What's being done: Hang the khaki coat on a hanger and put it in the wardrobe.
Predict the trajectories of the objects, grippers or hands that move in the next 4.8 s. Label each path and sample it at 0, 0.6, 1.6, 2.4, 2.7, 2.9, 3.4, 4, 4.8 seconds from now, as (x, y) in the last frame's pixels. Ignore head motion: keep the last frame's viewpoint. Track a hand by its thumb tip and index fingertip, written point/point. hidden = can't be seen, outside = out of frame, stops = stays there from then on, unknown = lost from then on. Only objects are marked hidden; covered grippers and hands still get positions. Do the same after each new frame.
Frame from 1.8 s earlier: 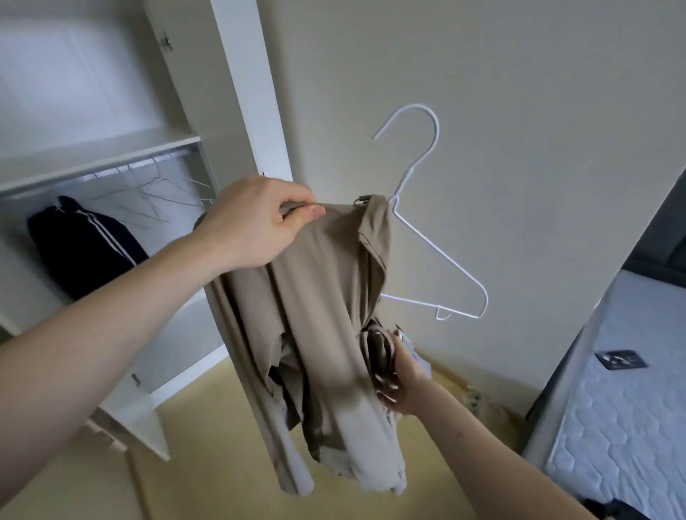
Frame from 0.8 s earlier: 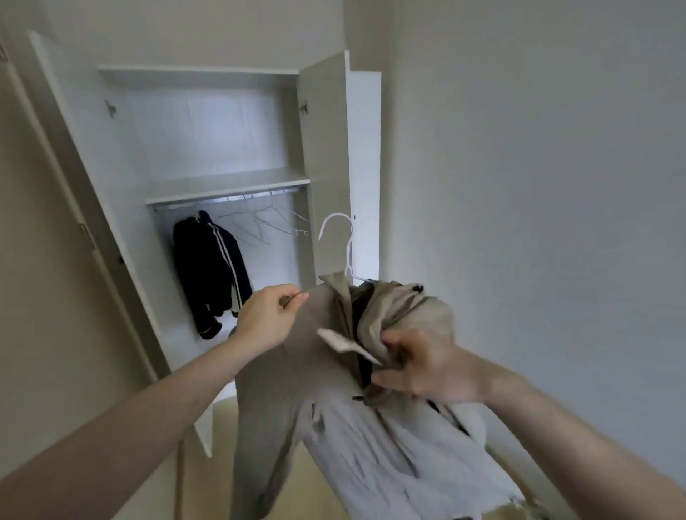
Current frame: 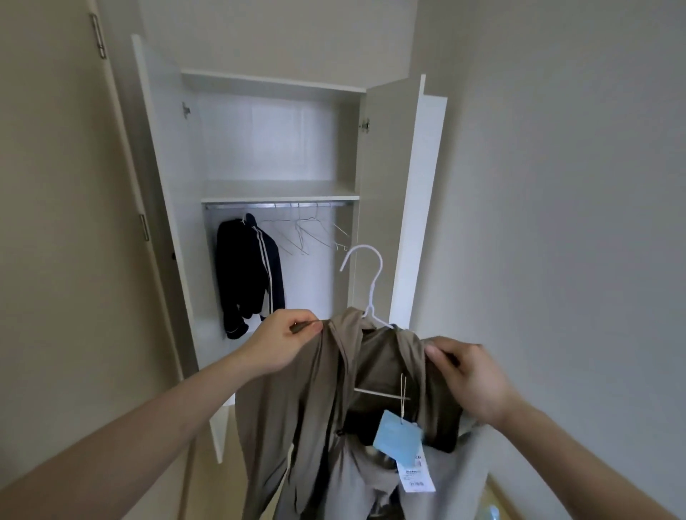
taupe hooded jacket: (359, 423) (322, 393) (324, 304) (308, 278) (308, 276) (307, 275) (306, 269) (280, 269) (262, 268)
white wire hanger: (371, 316) (320, 302) (313, 243) (304, 227) (303, 227) (306, 231) (301, 226) (271, 223) hidden
left hand: (320, 321)/(319, 339) (292, 308)/(289, 320) (299, 252)/(304, 249) (293, 233)/(297, 232) (295, 233)/(302, 232) (286, 236)/(291, 229) (271, 242)/(266, 236) (247, 248)/(246, 240) (241, 248)/(239, 246)
right hand: (428, 347)/(422, 363) (333, 310)/(332, 308) (349, 259)/(354, 270) (326, 245)/(328, 251) (323, 245)/(326, 252) (324, 251)/(324, 254) (318, 244)/(319, 250) (282, 239)/(281, 247) (261, 232)/(259, 238)

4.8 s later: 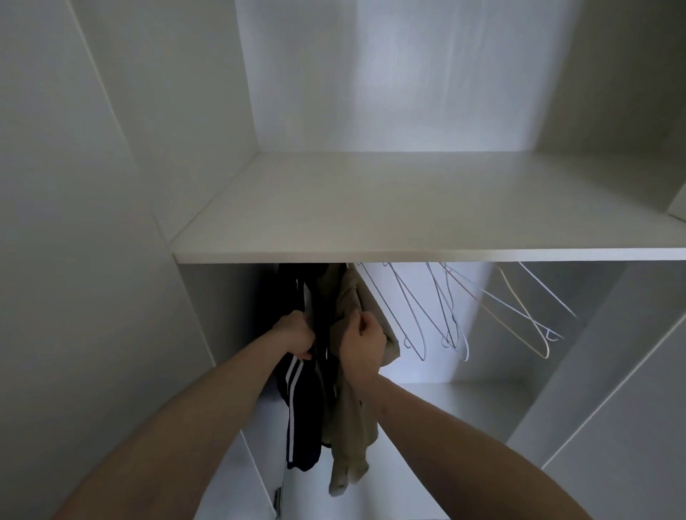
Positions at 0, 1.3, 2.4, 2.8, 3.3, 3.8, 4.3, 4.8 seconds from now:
taupe hooded jacket: (352, 391) (360, 378) stops
white wire hanger: (384, 306) (384, 306) (380, 307) (423, 342) (441, 297) (407, 290) (405, 326) outside
dark jacket with white stripes: (298, 375) (284, 371) (307, 364) stops
left hand: (307, 344)/(304, 328) (299, 327)/(302, 323) (312, 349)/(325, 335) (330, 357)/(338, 339) (368, 352)/(385, 336) (354, 334)/(364, 321) (351, 345)/(364, 334) (453, 466)/(467, 458)
right hand: (358, 315)/(350, 333) (402, 316)/(416, 298) (359, 326)/(352, 324) (393, 323)/(386, 322) (427, 301)/(411, 300) (433, 297)/(414, 295) (441, 370)/(424, 376) outside

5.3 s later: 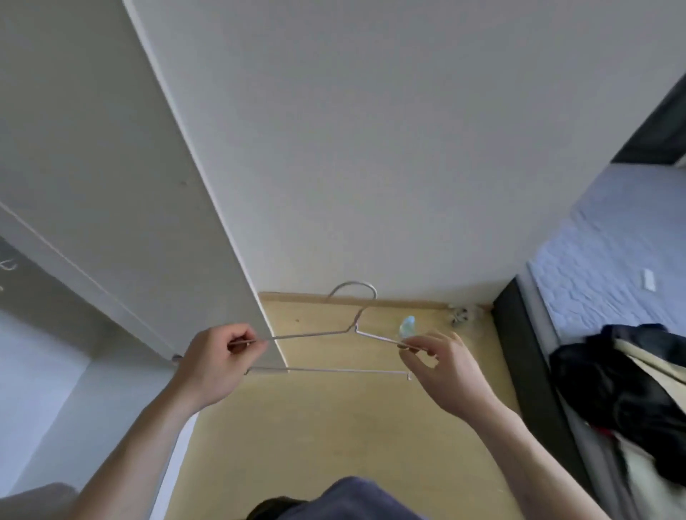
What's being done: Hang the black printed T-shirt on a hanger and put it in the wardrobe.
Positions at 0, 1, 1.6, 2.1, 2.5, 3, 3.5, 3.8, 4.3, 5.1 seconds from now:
white wire hanger: (352, 343) outside outside outside outside outside outside outside outside outside
khaki and black coat: (654, 370) (654, 370) (654, 370) (654, 370) outside outside outside outside outside outside
left hand: (265, 344)/(251, 357) (591, 304)/(590, 300) outside outside (638, 356)/(638, 356) outside/(682, 330) outside outside outside outside
right hand: (402, 353)/(399, 349) outside outside outside outside outside outside outside outside outside

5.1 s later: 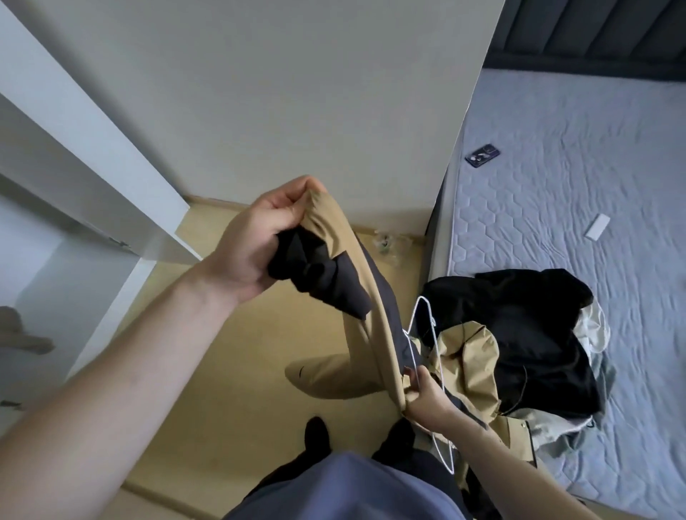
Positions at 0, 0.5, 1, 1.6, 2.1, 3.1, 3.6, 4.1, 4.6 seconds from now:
white wire hanger: (427, 370) (426, 314) (280, 151) (272, 113) (201, 247) outside outside (280, 42) (214, 174)
khaki and black coat: (386, 343) (340, 331) (276, 299) (127, 300) (85, 332) (103, 276) (186, 287) (141, 308) (28, 324)
left hand: (314, 196)/(322, 209) (204, 185)/(216, 190) (302, 384)/(285, 313) (107, 183)/(130, 184) (65, 154)/(71, 156) (117, 217)/(105, 193) (232, 294)/(212, 271) (72, 171)/(97, 192) (23, 126)/(61, 152)
right hand: (406, 403)/(411, 388) (404, 349)/(415, 354) (247, 199)/(274, 214) (251, 160)/(265, 171) (158, 338)/(201, 297) (118, 76)/(102, 68) (121, 110)/(99, 101) (293, 148)/(305, 134) (162, 274)/(210, 250)

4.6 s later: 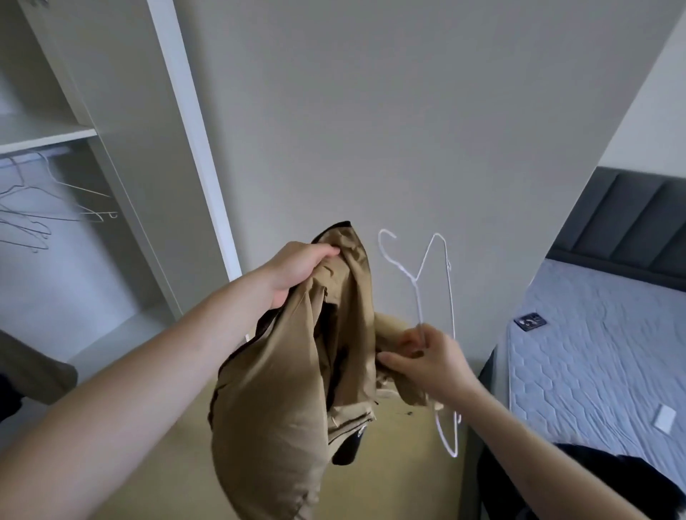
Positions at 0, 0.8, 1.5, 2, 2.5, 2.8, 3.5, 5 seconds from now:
white wire hanger: (431, 300) (381, 299) (434, 224) (433, 241) (390, 282) (382, 277) (376, 294) (364, 318)
khaki and black coat: (305, 375) (297, 381) (349, 360) (349, 354) (269, 365) (231, 361) (232, 354) (292, 334)
left hand: (339, 253)/(341, 269) (315, 245)/(331, 265) (288, 236)/(302, 258) (294, 229)/(261, 256) (281, 230)/(262, 245) (254, 236)/(235, 250) (226, 205)/(212, 226) (314, 172)/(284, 191)
right hand: (378, 361)/(402, 351) (346, 356)/(367, 341) (410, 255)/(433, 266) (417, 270)/(442, 286) (423, 282)/(406, 295) (415, 278)/(409, 295) (401, 290)/(408, 312) (386, 323)/(384, 343)

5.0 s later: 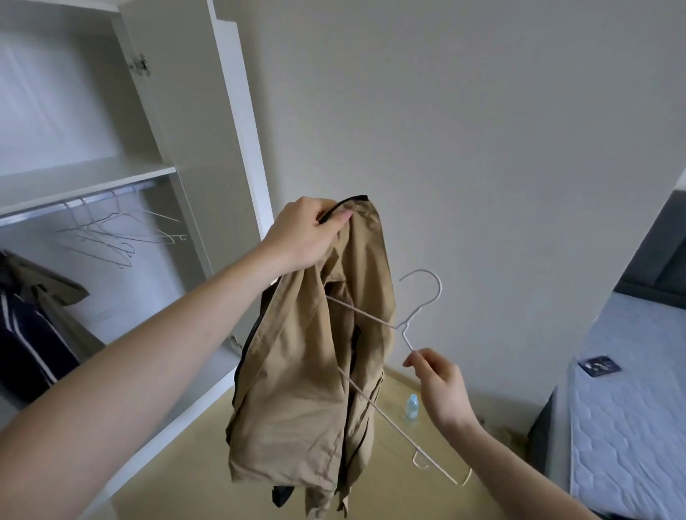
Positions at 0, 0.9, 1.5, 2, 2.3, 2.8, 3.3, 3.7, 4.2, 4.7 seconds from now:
white wire hanger: (391, 348) (473, 304) (468, 271) (436, 244) (400, 274) (374, 210) (407, 175) (374, 185) (260, 217) (182, 236)
khaki and black coat: (316, 359) (405, 373) (388, 365) (365, 355) (377, 360) (429, 320) (425, 307) (374, 310) (302, 315) (204, 320)
left hand: (344, 209)/(315, 227) (411, 256)/(385, 252) (399, 220)/(348, 237) (362, 206)/(309, 226) (334, 241)/(290, 256) (311, 229)/(301, 238) (332, 206)/(314, 225) (291, 211)/(273, 229) (198, 246)/(199, 263) (135, 257)/(139, 248)
right hand: (413, 356)/(410, 376) (470, 295)/(494, 336) (484, 368)/(477, 367) (423, 345)/(439, 357) (463, 253)/(465, 264) (470, 207)/(482, 222) (417, 309)/(403, 291) (455, 225)/(450, 223) (356, 242)/(373, 259) (262, 272)/(265, 290)

